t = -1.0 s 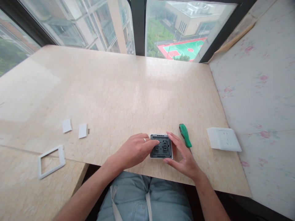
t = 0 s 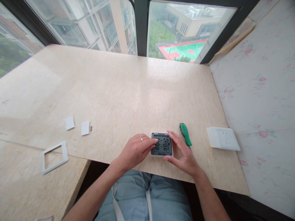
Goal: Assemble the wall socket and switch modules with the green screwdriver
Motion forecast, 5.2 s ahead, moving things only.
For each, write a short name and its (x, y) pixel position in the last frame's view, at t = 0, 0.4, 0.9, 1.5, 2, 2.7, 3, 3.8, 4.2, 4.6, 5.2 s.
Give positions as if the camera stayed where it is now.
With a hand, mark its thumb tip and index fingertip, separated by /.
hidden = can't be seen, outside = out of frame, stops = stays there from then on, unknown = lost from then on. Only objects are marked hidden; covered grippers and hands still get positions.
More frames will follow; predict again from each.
dark grey switch module: (162, 144) (162, 144) (161, 145) (161, 145) (161, 145) (160, 146) (160, 145) (163, 144) (170, 140) (174, 141) (165, 146)
left hand: (153, 144)/(157, 142) (153, 142)/(156, 140) (158, 161)/(156, 132) (157, 161)/(157, 134) (155, 159)/(154, 132) stops

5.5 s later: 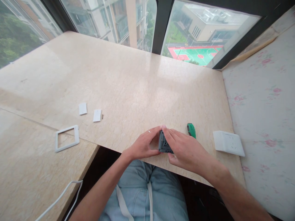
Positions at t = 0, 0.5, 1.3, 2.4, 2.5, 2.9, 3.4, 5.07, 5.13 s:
right hand: (174, 150)/(160, 127) (169, 148)/(161, 127) (170, 148)/(164, 127) (170, 151)/(169, 129) (171, 154)/(172, 130) (171, 153)/(177, 129) (172, 154)/(179, 132) stops

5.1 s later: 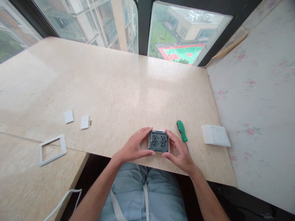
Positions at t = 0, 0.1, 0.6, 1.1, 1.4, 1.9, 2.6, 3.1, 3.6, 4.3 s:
small metal screw: (91, 123) (91, 123) (91, 123) (91, 123) (91, 123) (96, 126) (136, 126) (169, 136) (166, 140) (165, 142)
left hand: (155, 155)/(154, 128) (156, 154)/(154, 128) (155, 154)/(154, 130) (155, 157)/(154, 133) (153, 154)/(154, 131) (153, 153)/(153, 130) (155, 154)/(154, 134) (154, 153)/(154, 129) stops
right hand: (163, 154)/(168, 133) (163, 154)/(167, 133) (156, 146)/(152, 136) (98, 128)/(95, 125) (91, 122)/(90, 124) (96, 126)/(97, 124) (133, 125)/(131, 120) (172, 135)/(170, 133) (170, 140)/(165, 142) (170, 142)/(164, 143)

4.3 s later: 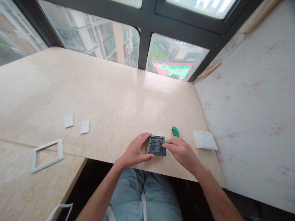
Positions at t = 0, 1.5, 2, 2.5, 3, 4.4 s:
green screwdriver: (177, 136) (181, 142) (172, 137) (166, 133) (164, 133) (162, 136)
right hand: (167, 145)/(162, 147) (180, 135)/(179, 132) (177, 142)/(184, 123) (168, 138)/(173, 121) (167, 138)/(170, 118) (159, 138)/(158, 130)

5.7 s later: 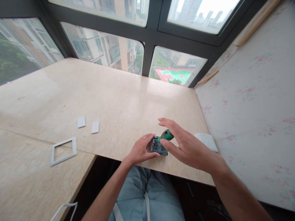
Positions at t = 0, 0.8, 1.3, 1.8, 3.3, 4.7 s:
green screwdriver: (164, 136) (166, 135) (166, 135) (167, 135) (180, 140) hidden
right hand: (163, 140)/(158, 127) (168, 136)/(160, 123) (166, 137)/(161, 124) (159, 133)/(168, 133) (177, 124)/(181, 125) (155, 147)/(153, 146)

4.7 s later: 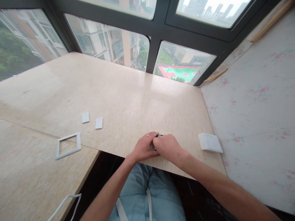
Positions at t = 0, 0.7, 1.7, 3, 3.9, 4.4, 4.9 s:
green screwdriver: hidden (171, 150) (172, 150) (177, 153) (175, 149) (174, 146) (179, 138)
right hand: (158, 145)/(156, 144) (160, 142)/(157, 141) (161, 143)/(160, 146) (160, 144)/(162, 146) (161, 144)/(159, 142) (161, 139)/(160, 141) (169, 126)/(171, 131)

